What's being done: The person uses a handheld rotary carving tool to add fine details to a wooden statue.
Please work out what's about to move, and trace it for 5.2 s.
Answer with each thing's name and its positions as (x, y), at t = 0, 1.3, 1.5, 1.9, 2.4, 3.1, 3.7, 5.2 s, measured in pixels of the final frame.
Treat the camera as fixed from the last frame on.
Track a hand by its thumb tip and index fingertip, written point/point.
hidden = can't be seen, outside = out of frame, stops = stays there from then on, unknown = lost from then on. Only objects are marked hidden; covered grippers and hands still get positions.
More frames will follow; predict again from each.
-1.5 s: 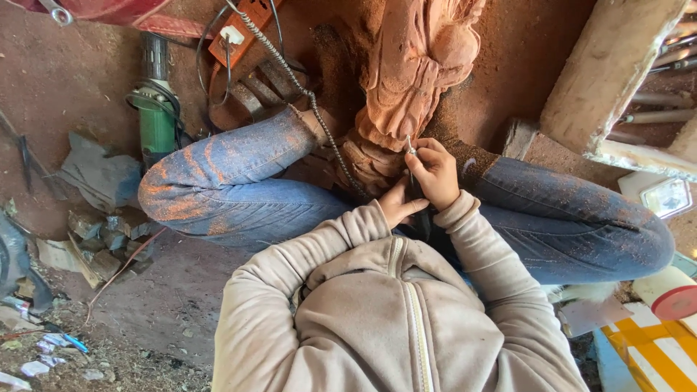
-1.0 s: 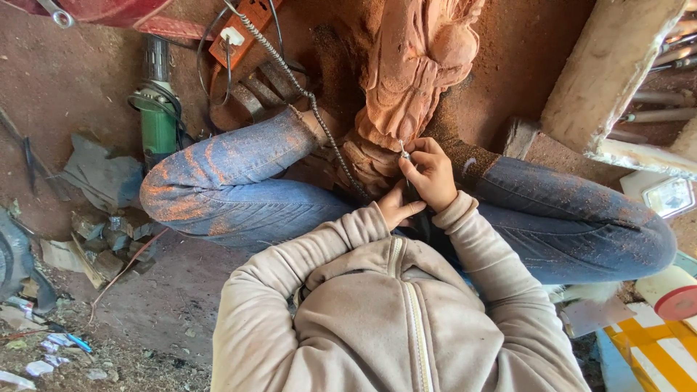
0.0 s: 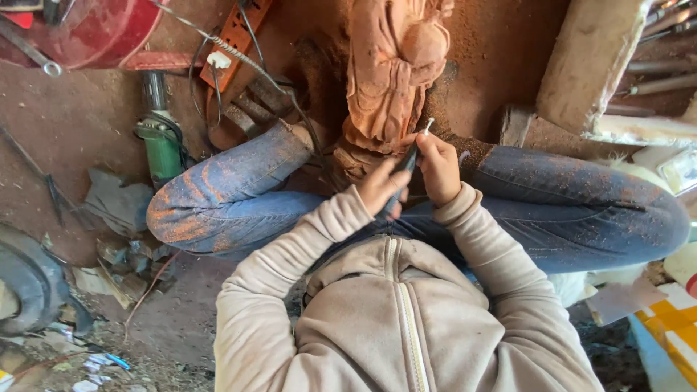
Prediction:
black handheld rotary carving tool: (405, 169) (389, 190) (391, 179) (394, 171) (386, 193) (388, 209) (397, 188) (383, 170)
left hand: (405, 172)/(405, 161) (390, 177)/(388, 165) (393, 171)/(397, 168) (400, 165)/(403, 157) (392, 187)/(393, 183) (394, 201)/(395, 195) (400, 189)/(402, 174) (389, 183)/(387, 181)
right hand: (418, 133)/(400, 141) (402, 136)/(398, 150) (413, 143)/(391, 158) (419, 136)/(396, 149) (412, 161)/(395, 172) (412, 179)/(397, 189) (423, 163)/(408, 177) (399, 144)/(421, 128)

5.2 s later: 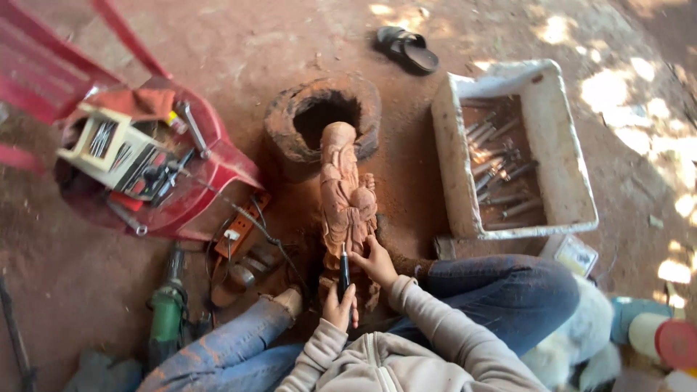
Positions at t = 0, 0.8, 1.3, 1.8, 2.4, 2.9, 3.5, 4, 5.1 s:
black handheld rotary carving tool: (344, 279) (352, 277) (380, 281) (367, 285) (366, 283) (363, 276) (357, 267) (357, 265) (357, 252)
left hand: (351, 287)/(350, 290) (354, 284)/(355, 286) (383, 282)/(377, 280) (367, 296)/(357, 291) (369, 293)/(359, 289) (367, 279)/(368, 277) (357, 274)/(358, 277) (360, 269)/(362, 275) (360, 258)/(361, 265)
right hand: (351, 256)/(364, 245) (387, 253)/(396, 246) (382, 248)/(381, 254) (365, 245)/(364, 256) (363, 243)/(361, 255) (361, 244)/(360, 254) (357, 240)/(361, 252) (357, 239)/(361, 252) (357, 229)/(361, 243)

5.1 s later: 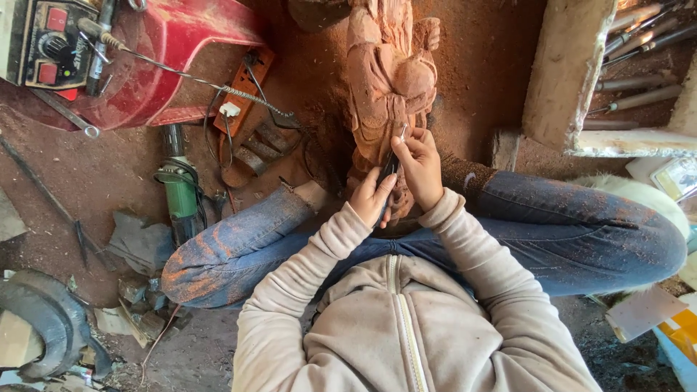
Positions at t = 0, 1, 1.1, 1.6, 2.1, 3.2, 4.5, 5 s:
black handheld rotary carving tool: (390, 170) (390, 162) (390, 162) (393, 168) (394, 164) (395, 168) (412, 190) (394, 197)
left hand: (393, 176)/(393, 180) (395, 171)/(394, 176) (394, 168)/(392, 177) (398, 175)/(399, 181) (398, 171)/(398, 174) (400, 177)/(400, 177) (422, 196)/(412, 177) (395, 206)/(393, 187)
right hand: (394, 140)/(398, 159) (394, 131)/(397, 151) (392, 131)/(395, 148) (394, 138)/(400, 156) (396, 132)/(401, 155) (397, 139)/(401, 157) (401, 152)/(409, 168) (394, 164)/(402, 179)

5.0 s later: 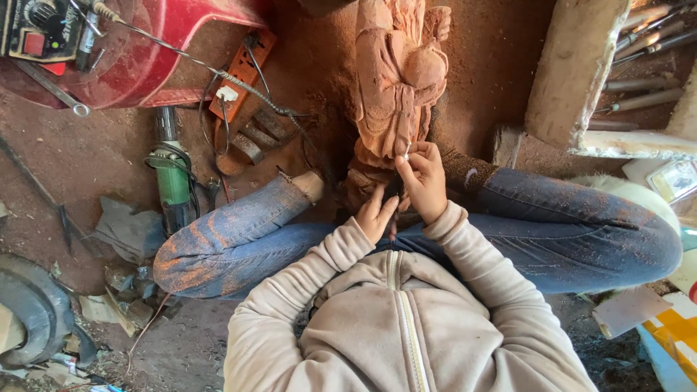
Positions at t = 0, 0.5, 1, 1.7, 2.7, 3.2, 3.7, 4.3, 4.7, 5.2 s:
black handheld rotary carving tool: (394, 191) (396, 188) (397, 185) (392, 183) (386, 175) (383, 173) (377, 171) (371, 153) (370, 153) (366, 150)
left hand: (394, 200)/(392, 180) (398, 195)/(399, 183) (398, 194)/(396, 181) (394, 192)/(394, 180) (386, 185)/(388, 178) (382, 183)/(385, 176) (376, 180)/(373, 169) (375, 164)/(369, 152) (371, 165)/(366, 153) (366, 162)/(360, 149)
right hand: (398, 157)/(404, 172) (398, 151)/(404, 166) (396, 150)/(399, 162) (392, 149)/(397, 163) (389, 146)/(399, 162) (387, 146)/(396, 159) (389, 147)/(390, 176) (387, 129)/(389, 160) (389, 133)/(388, 160) (387, 130)/(378, 157)

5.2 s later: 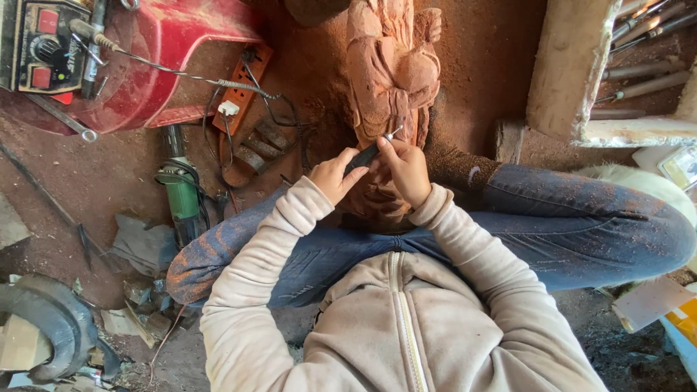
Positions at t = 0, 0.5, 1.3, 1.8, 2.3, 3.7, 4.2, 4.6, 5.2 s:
black handheld rotary carving tool: (363, 159) (360, 155) (357, 155) (365, 160) (404, 194) (416, 200) stops
left hand: (363, 170)/(358, 157) (360, 166)/(354, 153) (354, 166)/(349, 153) (363, 172)/(357, 159) (411, 213)/(402, 187) (432, 213)/(420, 191) (436, 208)/(423, 191) (426, 203)/(413, 187) (427, 208)/(414, 193)
right hand: (381, 138)/(374, 165) (381, 136)/(374, 156) (377, 138)/(370, 158) (381, 143)/(376, 165) (402, 156)/(402, 167) (408, 157)/(411, 171) stops

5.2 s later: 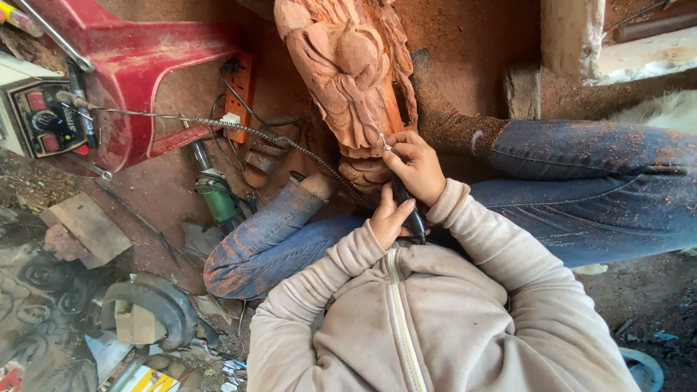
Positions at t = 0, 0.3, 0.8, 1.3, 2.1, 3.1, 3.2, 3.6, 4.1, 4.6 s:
black handheld rotary carving tool: (403, 194) (402, 194) (403, 194) (403, 194) (409, 184) (412, 181) (411, 179) (414, 182) (416, 190) (421, 182)
left hand: (417, 198)/(408, 182) (419, 198)/(410, 183) (421, 198)/(413, 184) (419, 197)/(411, 183) (427, 188)/(421, 168) (426, 186)/(424, 167) (427, 185)/(425, 166) (428, 187)/(425, 170) (434, 194)/(430, 179) (441, 188)/(437, 174)
right hand: (384, 154)/(390, 164) (384, 155)/(390, 164) (384, 156)/(387, 161) (384, 155)/(388, 162) (380, 156)/(392, 165) (383, 151)/(399, 164) (384, 150)/(400, 163) (385, 152)/(401, 167) (388, 160)/(405, 173) (389, 154)/(400, 164)

